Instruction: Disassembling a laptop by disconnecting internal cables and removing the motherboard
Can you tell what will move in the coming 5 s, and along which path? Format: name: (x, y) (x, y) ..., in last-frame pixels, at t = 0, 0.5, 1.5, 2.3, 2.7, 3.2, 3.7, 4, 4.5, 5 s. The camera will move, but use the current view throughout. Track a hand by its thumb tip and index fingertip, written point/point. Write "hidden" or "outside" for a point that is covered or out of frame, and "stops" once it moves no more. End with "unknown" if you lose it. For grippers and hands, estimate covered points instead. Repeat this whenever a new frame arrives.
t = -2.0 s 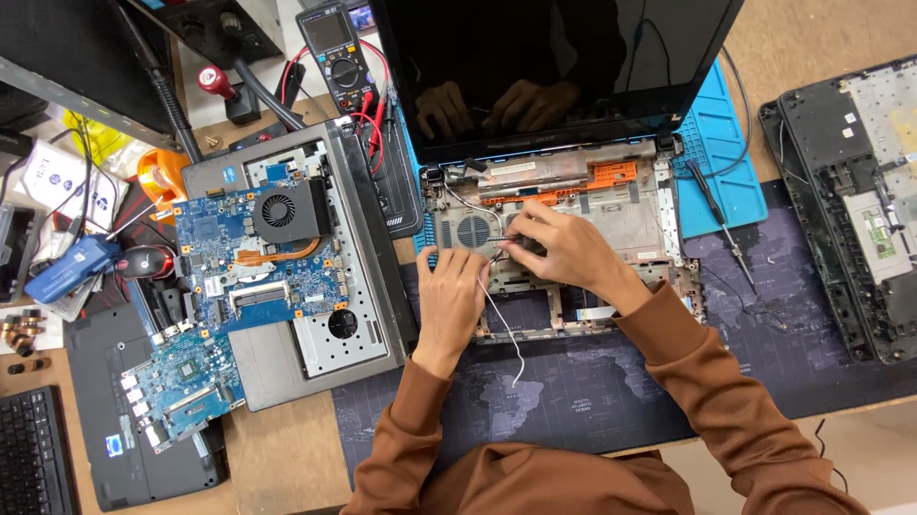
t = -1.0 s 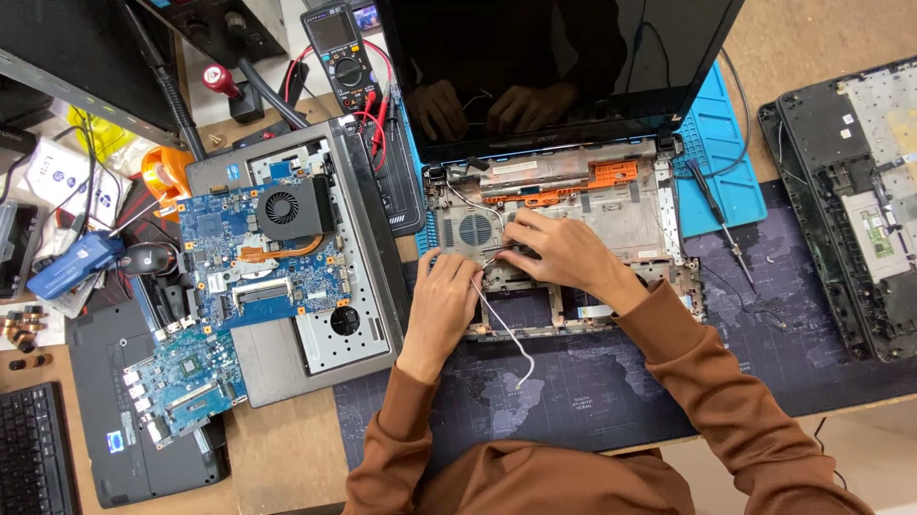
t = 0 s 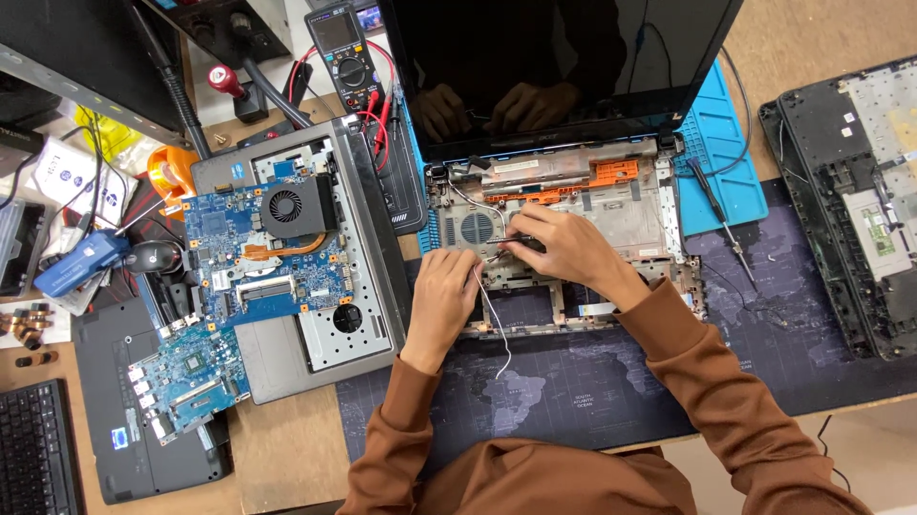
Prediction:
metal tweezers: (513, 240) (512, 248) (494, 249) (522, 312) (524, 279) (499, 258) stops
thin white antenna wire: (493, 309) (504, 308) (508, 306) (504, 306) (505, 282) (477, 265) stops
left hand: (481, 264)/(476, 271) (478, 266)/(478, 268) (477, 267)/(477, 272) (478, 268)/(478, 273) (479, 275)/(479, 272) (472, 271)/(473, 271) (469, 271)/(474, 269) (469, 270)/(475, 263) (427, 276)/(426, 243) (401, 313)/(439, 280)
right hand: (509, 246)/(511, 238) (508, 252)/(505, 244) (498, 248)/(497, 244) (517, 336)/(529, 337) (509, 302)/(514, 304) (496, 270)/(481, 252) (486, 267)/(485, 263) (483, 267)/(479, 264) (486, 266)/(487, 270) (490, 267)/(492, 264)

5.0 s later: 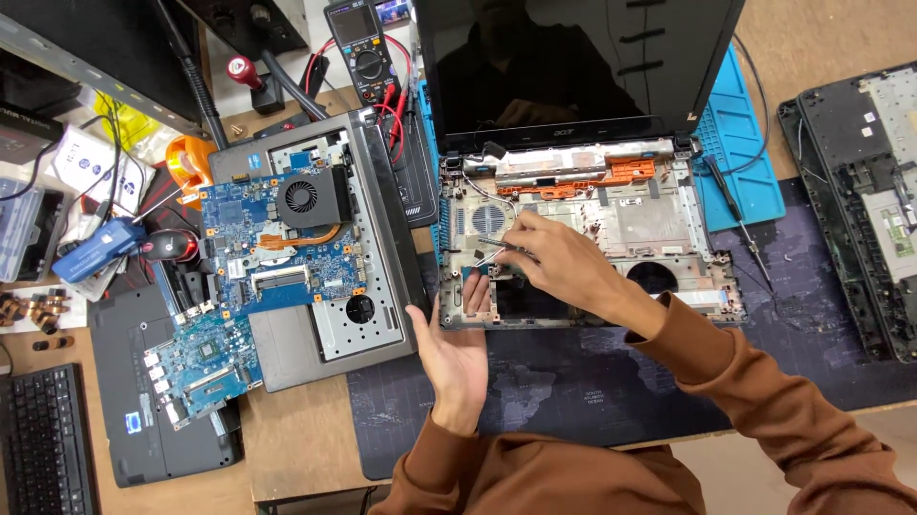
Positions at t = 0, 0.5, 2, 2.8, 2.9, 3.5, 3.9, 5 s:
metal tweezers: (509, 248) (509, 248) (524, 209) (520, 192) (522, 192) (520, 191) (516, 190) (499, 189)
thin white antenna wire: (489, 259) (490, 260) (513, 312) stops
left hand: (411, 306)/(450, 273) (495, 285)/(494, 272) (495, 377)/(451, 387) (499, 220)/(490, 194) (502, 218)/(491, 189) (477, 215)/(462, 190) stops
right hand: (502, 261)/(503, 258) (502, 258)/(501, 255) (525, 216)/(525, 207) (539, 212)/(528, 192) (541, 210)/(529, 192) (542, 210)/(531, 194) (536, 209)/(522, 192) (515, 202)/(506, 184)

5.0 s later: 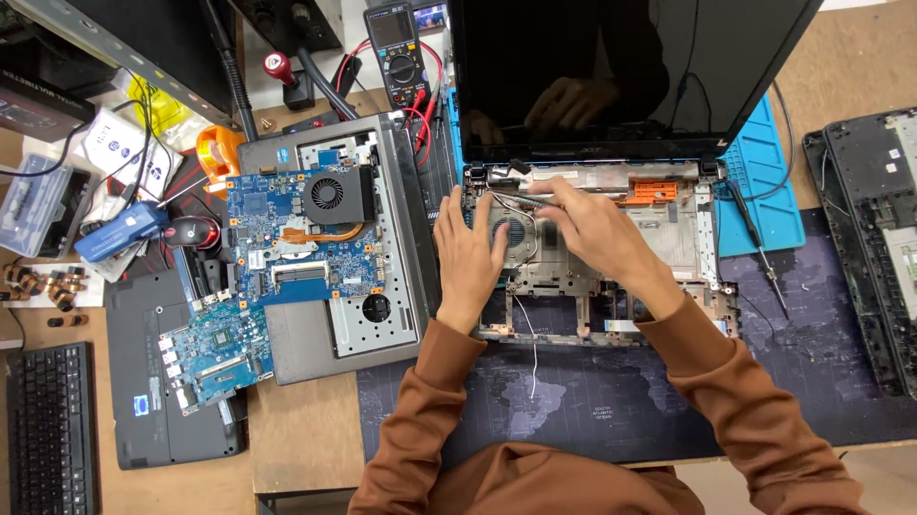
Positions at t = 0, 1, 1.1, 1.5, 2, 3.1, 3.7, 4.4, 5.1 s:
metal tweezers: (527, 200) (519, 174) (519, 175) (524, 179) (524, 184) (517, 188) (516, 187) (507, 187) (517, 186)
right hand: (542, 214)/(534, 196) (534, 185)/(528, 191) (533, 187)/(527, 191) (547, 183)/(534, 181) (544, 187)/(534, 183) (543, 192)/(533, 192) (553, 197)/(527, 195) (540, 196)/(519, 191) (543, 195)/(534, 188)

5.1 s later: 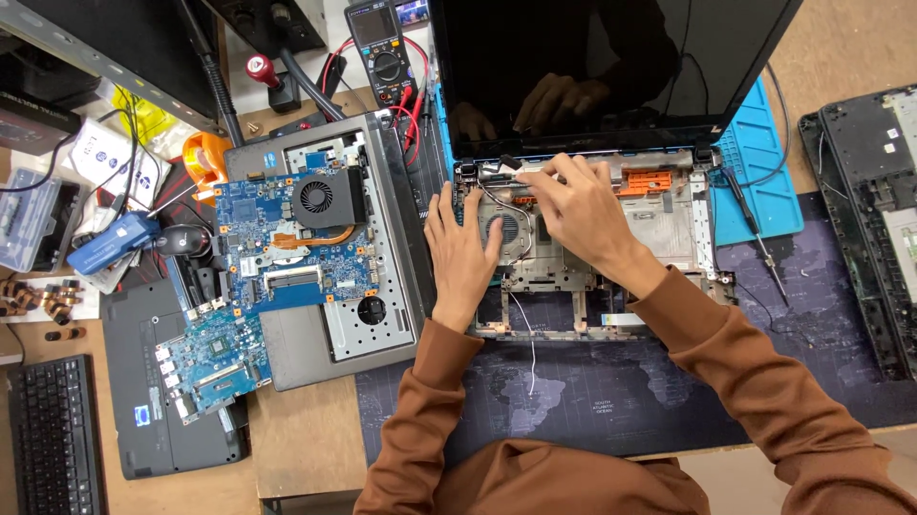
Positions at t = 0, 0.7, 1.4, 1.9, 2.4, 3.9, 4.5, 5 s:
metal tweezers: (507, 182) (505, 190) (514, 211) (513, 213) (555, 208) (539, 216) (548, 216) (554, 233)
left hand: (497, 221)/(478, 195) (498, 221)/(482, 195) (499, 222)/(493, 203) (498, 222)/(495, 204) (495, 230)/(512, 212) (494, 233)/(517, 217) (495, 235)/(516, 217) (498, 236)/(528, 224)
right hand: (534, 190)/(524, 183) (534, 195)/(520, 193) (534, 248)/(518, 220) (529, 248)/(511, 222) (572, 218)/(560, 203) (574, 216)/(559, 219) (573, 220)/(570, 217) (569, 233)/(567, 232)

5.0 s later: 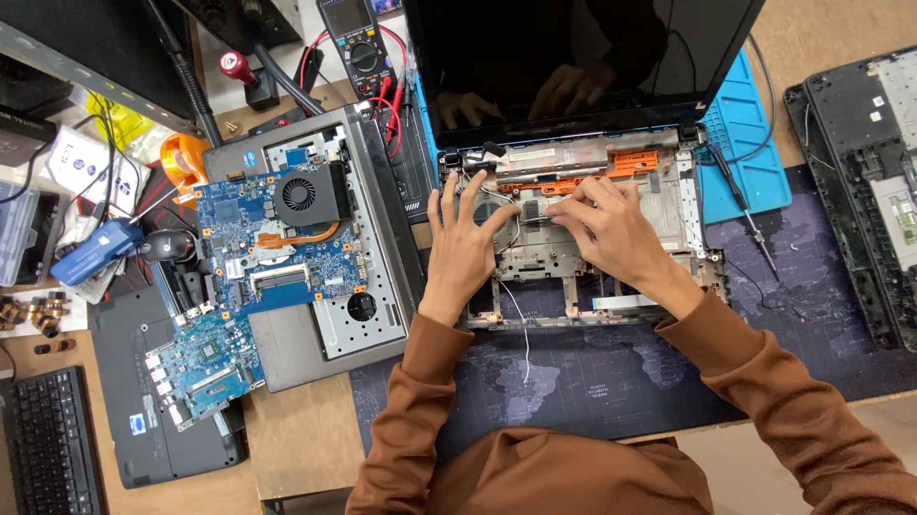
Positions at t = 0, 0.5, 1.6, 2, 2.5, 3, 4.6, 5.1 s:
metal tweezers: (542, 217) (535, 223) (530, 241) (527, 251) (511, 266) (509, 259) (756, 146) (768, 175)
left hand: (486, 224)/(515, 209) (498, 226)/(516, 210) (499, 230)/(514, 212) (490, 226)/(505, 206) (493, 240)/(510, 208) (477, 258)/(513, 214) (510, 234)/(525, 205) (510, 233)/(524, 202)
right hand: (557, 216)/(555, 216) (554, 225)/(553, 224) (553, 253)/(542, 250) (541, 262)/(538, 257) (523, 277)/(519, 273) (533, 269)/(524, 266) (745, 166)/(755, 160) (770, 83)/(805, 61)

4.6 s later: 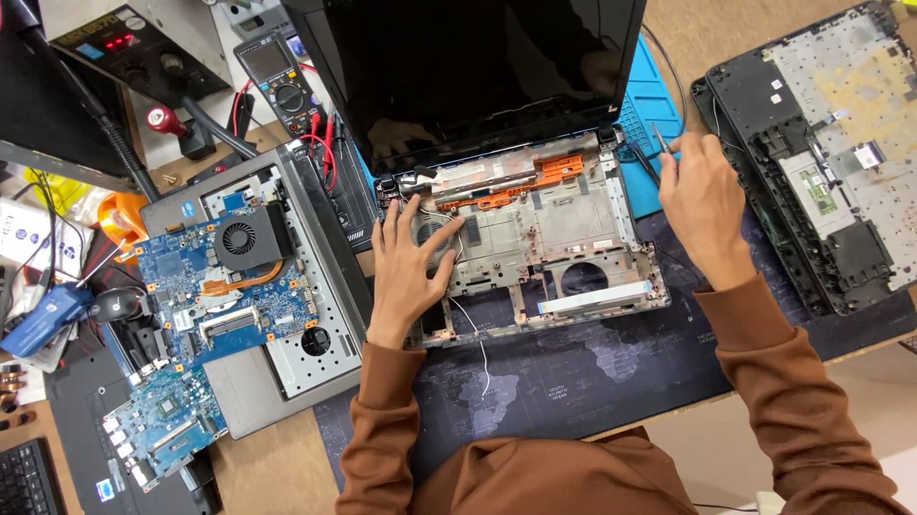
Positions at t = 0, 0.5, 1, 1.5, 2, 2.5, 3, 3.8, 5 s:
opened laptop chassis with screen: (504, 175) (504, 175) (502, 170) (500, 173) (499, 196) (499, 191) (505, 180) (510, 176) (507, 190)
metal tweezers: (662, 142) (664, 168) stops
left hand: (453, 251)/(463, 221) (453, 250)/(461, 219) (451, 250)/(460, 218) (448, 253)/(459, 220) (450, 253)/(458, 221) (461, 256)/(458, 222) (458, 252)/(451, 219) (541, 241)/(543, 202) (585, 158)/(591, 152)
right hand: (665, 159)/(673, 152) (666, 82)/(691, 59) unknown

